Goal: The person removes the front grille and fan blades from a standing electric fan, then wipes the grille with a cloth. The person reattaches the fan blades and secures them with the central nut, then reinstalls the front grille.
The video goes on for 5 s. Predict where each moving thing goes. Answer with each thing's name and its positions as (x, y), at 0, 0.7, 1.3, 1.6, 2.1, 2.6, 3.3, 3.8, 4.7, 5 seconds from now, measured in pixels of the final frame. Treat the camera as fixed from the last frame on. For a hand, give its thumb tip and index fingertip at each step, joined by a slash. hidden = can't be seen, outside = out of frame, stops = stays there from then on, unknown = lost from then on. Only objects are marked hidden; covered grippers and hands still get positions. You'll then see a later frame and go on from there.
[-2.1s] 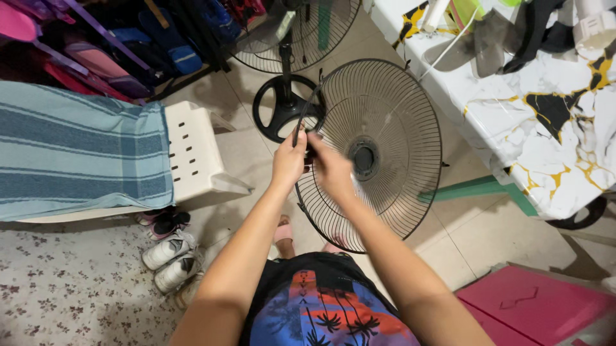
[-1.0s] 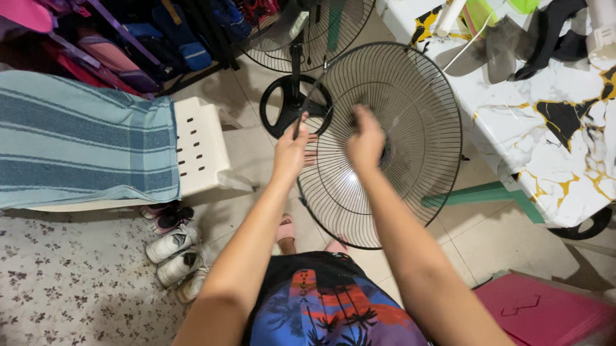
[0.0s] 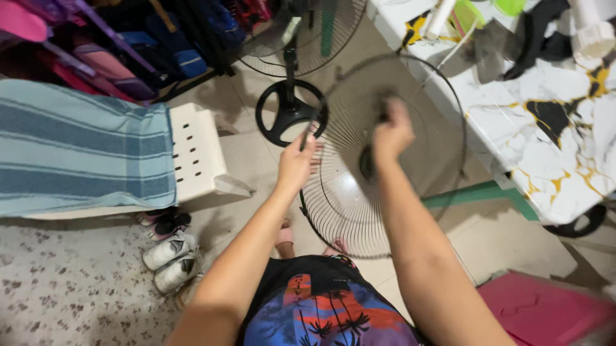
round black wire fan grille: (378, 160) (375, 162) (376, 156) (367, 147) (361, 149) (354, 155) (365, 149) (378, 152) (375, 152) (369, 157)
small dark cloth: (385, 106) (322, 131) (403, 118) (323, 125) (348, 116) (372, 133) (346, 123) (359, 128) (380, 96) (368, 108)
left hand: (312, 136)/(312, 126) (312, 138)/(313, 133) (304, 140)/(304, 127) (301, 136)/(300, 122) (319, 150)/(310, 127) (347, 150)/(328, 133) (314, 132)/(312, 116) (318, 138)/(316, 125) (302, 129)/(304, 117) (309, 134)/(307, 120)
right hand: (386, 115)/(385, 97) (327, 133)/(330, 112) (406, 133)/(410, 107) (345, 145)/(334, 123) (344, 120)/(348, 112) (359, 134)/(374, 128) (347, 131)/(359, 113) (344, 131)/(363, 115) (386, 111)/(390, 81) (368, 124)/(367, 99)

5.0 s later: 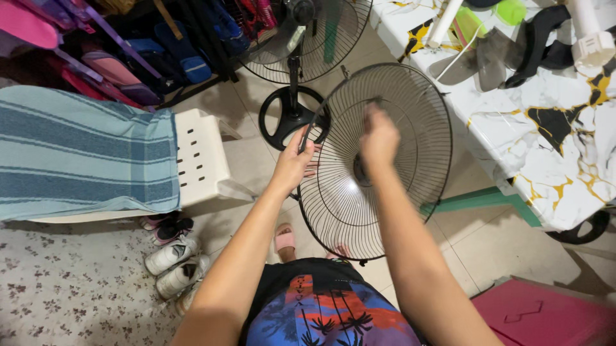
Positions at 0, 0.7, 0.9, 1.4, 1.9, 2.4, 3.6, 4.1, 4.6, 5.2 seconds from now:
round black wire fan grille: (372, 163) (367, 160) (368, 163) (365, 157) (369, 152) (376, 160) (349, 158) (328, 144) (361, 161) (376, 146)
small dark cloth: (371, 115) (315, 149) (392, 126) (364, 129) (323, 131) (320, 120) (348, 124) (297, 178) (369, 108) (310, 127)
left hand: (313, 141)/(310, 126) (311, 138)/(310, 121) (315, 141)/(314, 122) (307, 141)/(304, 122) (309, 139)/(305, 122) (308, 144)/(309, 132) (341, 173)/(329, 142) (296, 111)/(286, 107) (292, 141)/(297, 133) (297, 136)/(305, 127)
right hand: (371, 131)/(370, 106) (330, 162)/(321, 147) (385, 135)/(391, 116) (365, 141)/(364, 129) (334, 149)/(328, 129) (328, 133)/(327, 109) (342, 123)/(345, 120) (289, 190)/(296, 178) (349, 123)/(354, 103) (328, 144)/(309, 123)

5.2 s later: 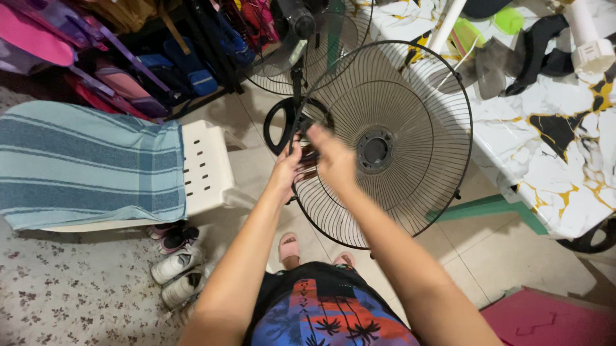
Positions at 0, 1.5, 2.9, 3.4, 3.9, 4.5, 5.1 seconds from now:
round black wire fan grille: (376, 148) (363, 149) (365, 148) (365, 142) (376, 148) (364, 131) (356, 123)
small dark cloth: (311, 130) (381, 129) (365, 143) (387, 132) (396, 145) (359, 168) (376, 154)
left hand: (299, 139)/(307, 130) (314, 142)/(313, 125) (312, 135)/(312, 121) (309, 133)/(309, 120) (305, 134)/(309, 126) (306, 126)/(307, 115) (291, 126)/(291, 116)
right hand: (329, 146)/(310, 125) (385, 138)/(388, 128) (366, 151)/(373, 138) (387, 125)/(402, 121) (404, 147)/(419, 139) (362, 160)/(367, 154) (373, 145)/(381, 135)

